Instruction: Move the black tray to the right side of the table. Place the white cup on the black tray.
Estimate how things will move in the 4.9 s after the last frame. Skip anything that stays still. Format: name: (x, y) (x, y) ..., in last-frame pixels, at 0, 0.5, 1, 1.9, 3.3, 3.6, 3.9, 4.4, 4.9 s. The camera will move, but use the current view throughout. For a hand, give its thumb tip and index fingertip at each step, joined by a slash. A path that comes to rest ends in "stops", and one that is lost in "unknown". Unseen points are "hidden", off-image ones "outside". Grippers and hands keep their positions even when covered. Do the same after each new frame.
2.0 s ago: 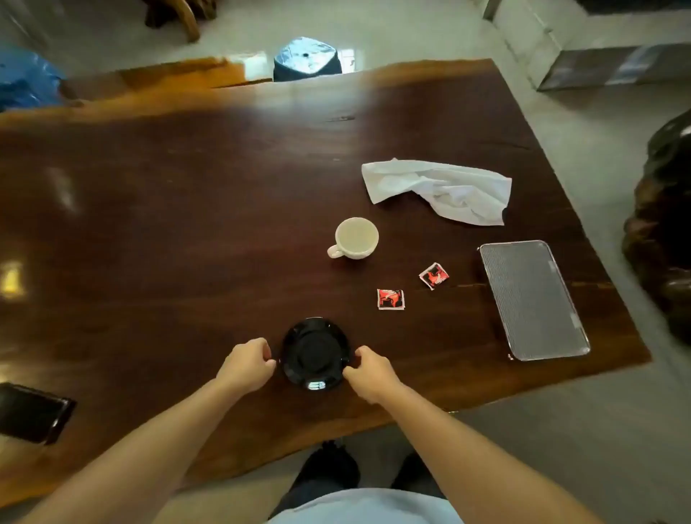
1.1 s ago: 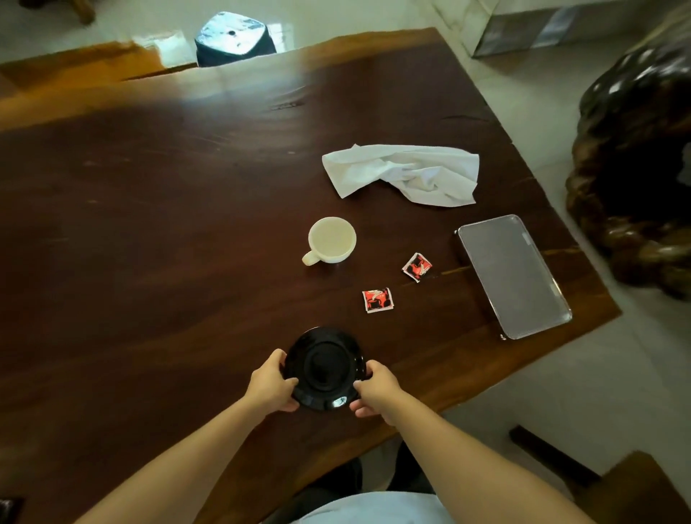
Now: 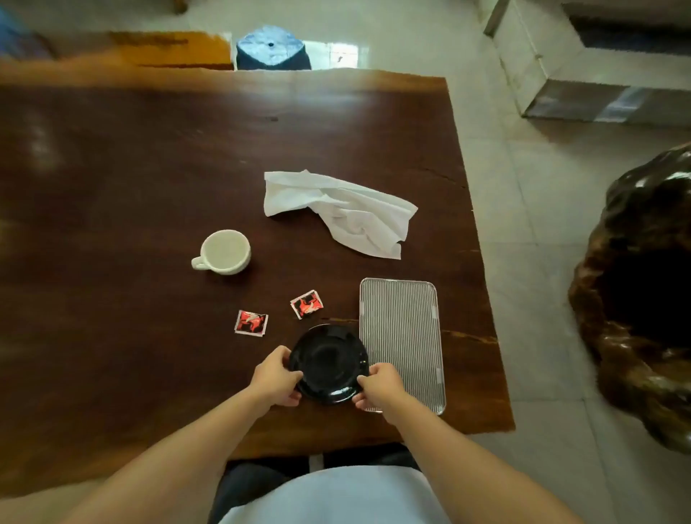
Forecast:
black round saucer tray: (328, 363) (321, 352) stops
white cup: (226, 252) (226, 252) (226, 252) (226, 252) (234, 264) (265, 282) (307, 315) (317, 344) (319, 350)
left hand: (301, 373)/(299, 360) (295, 365)/(291, 350) (296, 366)/(292, 352) (283, 361)/(278, 349) (213, 244)/(225, 247) (242, 277)/(253, 266) (284, 316)/(291, 304) (292, 346)/(298, 332) (294, 352)/(298, 337)
right hand: (362, 379)/(367, 372) (352, 373)/(355, 365) (356, 364)/(357, 359) (343, 354)/(341, 352) (232, 276)/(246, 253) (270, 286)/(273, 265) (319, 316)/(317, 298) (332, 344)/(323, 328) (336, 350)/(329, 333)

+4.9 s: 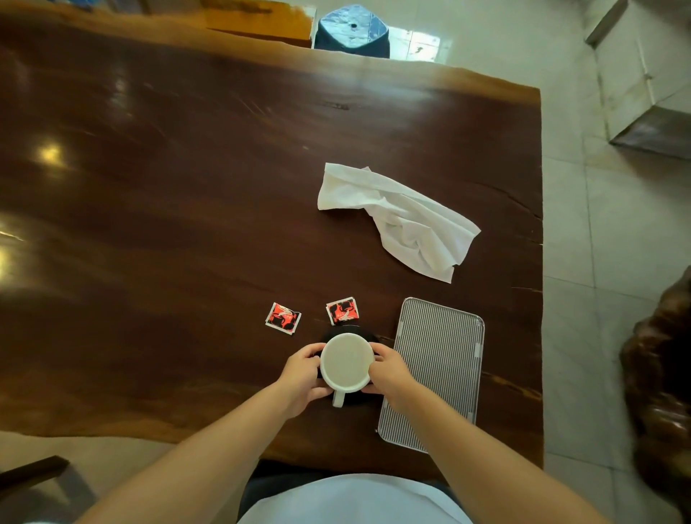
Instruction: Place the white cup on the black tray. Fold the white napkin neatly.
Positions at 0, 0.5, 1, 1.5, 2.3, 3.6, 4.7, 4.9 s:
white napkin: (398, 216) (398, 216) (398, 216) (398, 216) (392, 207) (390, 257) (397, 108) (366, 171)
left hand: (322, 361)/(329, 346) (319, 362)/(327, 346) (341, 302)/(345, 295) (391, 255)/(399, 254) (452, 229)/(464, 234) (439, 215)/(423, 226) (254, 55)/(269, 7) (243, 184)/(273, 173)
right hand: (365, 369)/(360, 347) (369, 369)/(366, 344) (404, 322)/(398, 312) (441, 267)/(442, 262) (452, 234)/(445, 237) (465, 222)/(473, 225) (554, 92)/(544, 83) (489, 206)/(477, 208)

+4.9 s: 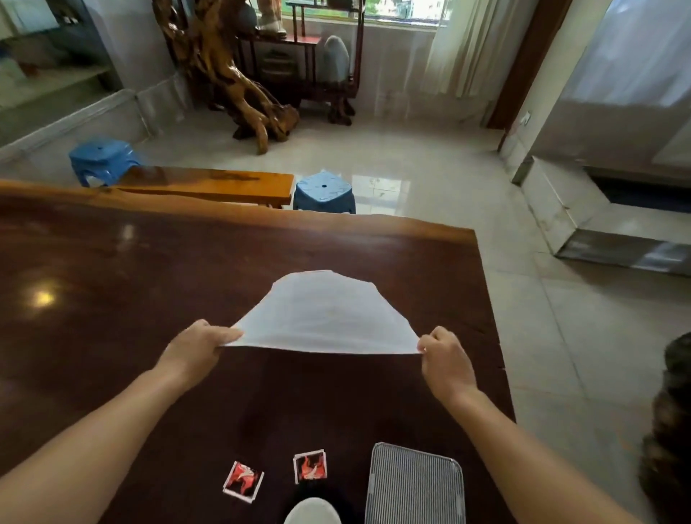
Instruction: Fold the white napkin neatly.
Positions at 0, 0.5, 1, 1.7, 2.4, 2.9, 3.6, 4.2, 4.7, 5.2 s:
white napkin: (326, 317) (323, 371) (320, 366) (323, 361) (323, 349) (319, 354) (321, 350) (339, 355) (338, 354) (333, 299)
left hand: (209, 344)/(239, 329) (235, 369)/(242, 376) (242, 334)/(244, 346) (239, 337)/(241, 350) (285, 383)/(283, 355) (289, 390)/(275, 356) (322, 415)/(304, 397) (310, 350)/(309, 336) (308, 343)/(306, 341) (292, 310)/(290, 308)
right hand: (432, 348)/(424, 350) (409, 362)/(406, 365) (390, 318)/(388, 320) (381, 300)/(381, 305) (273, 373)/(274, 352) (385, 330)/(389, 314) (364, 297)/(374, 282) (365, 351)/(371, 337) (375, 351)/(375, 348) (381, 313)/(380, 312)

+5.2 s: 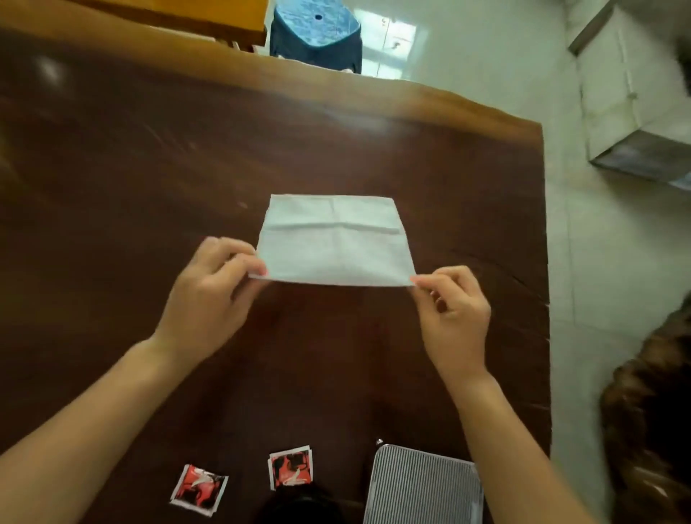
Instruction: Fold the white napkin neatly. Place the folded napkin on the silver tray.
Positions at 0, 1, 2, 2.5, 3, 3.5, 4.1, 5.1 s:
white napkin: (334, 243) (316, 297) (294, 300) (295, 314) (294, 329) (290, 343) (290, 344) outside
left hand: (261, 273)/(257, 268) (269, 297)/(269, 278) (241, 271)/(241, 277) (261, 335)/(240, 316) (288, 384)/(289, 334) (264, 346)/(270, 311) (277, 346)/(278, 304) (328, 499)/(350, 505)
right hand: (414, 284)/(414, 282) (363, 306)/(367, 285) (368, 271)/(374, 269) (336, 299)/(358, 276) (307, 295)/(303, 289) (289, 394)/(280, 381) (289, 364)/(314, 327) outside

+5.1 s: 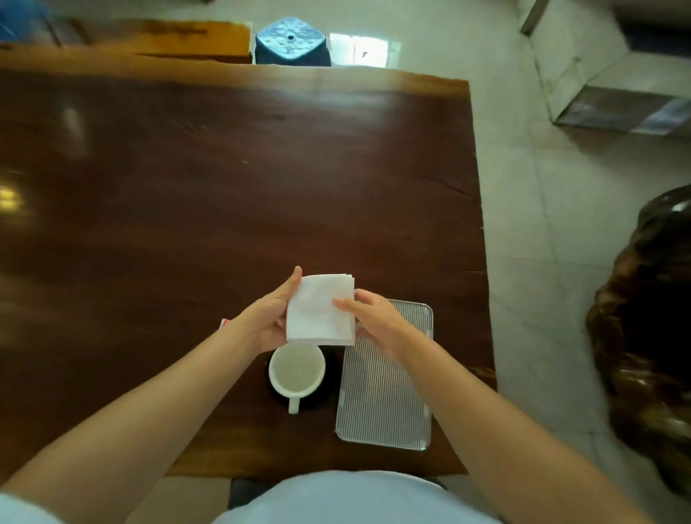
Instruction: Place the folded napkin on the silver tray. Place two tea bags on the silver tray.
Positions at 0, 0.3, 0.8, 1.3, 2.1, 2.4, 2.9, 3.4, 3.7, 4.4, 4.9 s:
white napkin: (321, 310) (367, 356) (380, 332) (388, 326) stops
red and black tea bag: (225, 323) (225, 323) (225, 323) (225, 323) (225, 323) (225, 323) (235, 334) (229, 335) (219, 332) (216, 316) (255, 348)
red and black tea bag: (295, 319) (295, 319) (295, 319) (295, 319) (295, 319) (295, 319) (294, 319) (285, 319) (278, 312) (234, 322) (273, 353)
left hand: (304, 270)/(324, 295) (362, 367)/(354, 349) (371, 348)/(362, 335) (378, 346)/(366, 328) (264, 334)/(266, 327) (230, 336)/(236, 330) (229, 340)/(237, 314) (221, 338)/(225, 326) (224, 330)/(221, 327) (227, 339)/(232, 318) (261, 350)/(277, 346)
right hand: (334, 299)/(332, 300) (380, 358)/(381, 343) (394, 353)/(400, 344) (405, 359)/(405, 351) (356, 334)/(348, 332) (318, 324)/(314, 319) (300, 322)/(303, 299) (302, 324)/(298, 306) (289, 312)/(286, 301) (233, 330)/(230, 316) (265, 351)/(277, 320)

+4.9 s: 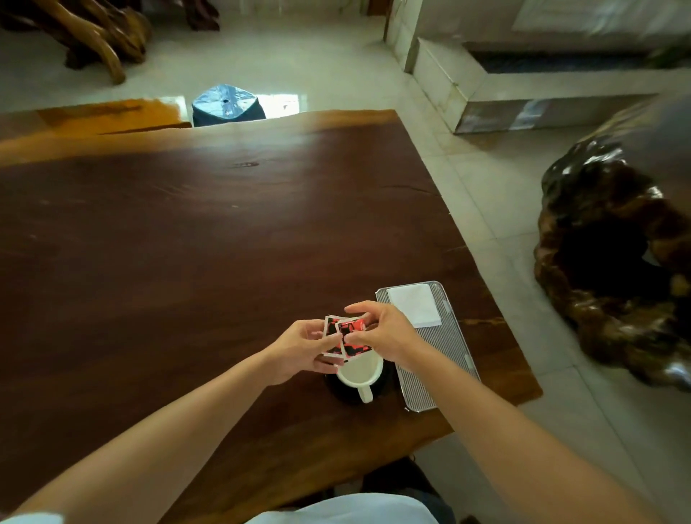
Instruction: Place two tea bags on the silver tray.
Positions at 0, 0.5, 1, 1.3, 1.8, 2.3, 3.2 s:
red and black tea bag: (335, 338) (373, 346) (386, 353) (417, 364) (431, 365) (418, 366) (416, 364)
red and black tea bag: (354, 336) (383, 344) (395, 352) (425, 362) (484, 348) (454, 358) (448, 356)
left hand: (343, 337)/(351, 333) (376, 331)/(389, 346) (401, 358)/(405, 361) (433, 365)/(433, 367) (442, 369)/(445, 367) (424, 371)/(427, 379) (418, 371)/(413, 387)
right hand: (345, 338)/(343, 311) (370, 337)/(374, 338) (396, 348)/(391, 349) (428, 360)/(420, 361) (487, 359)/(481, 349) (461, 370)/(460, 361) (454, 366)/(465, 374)

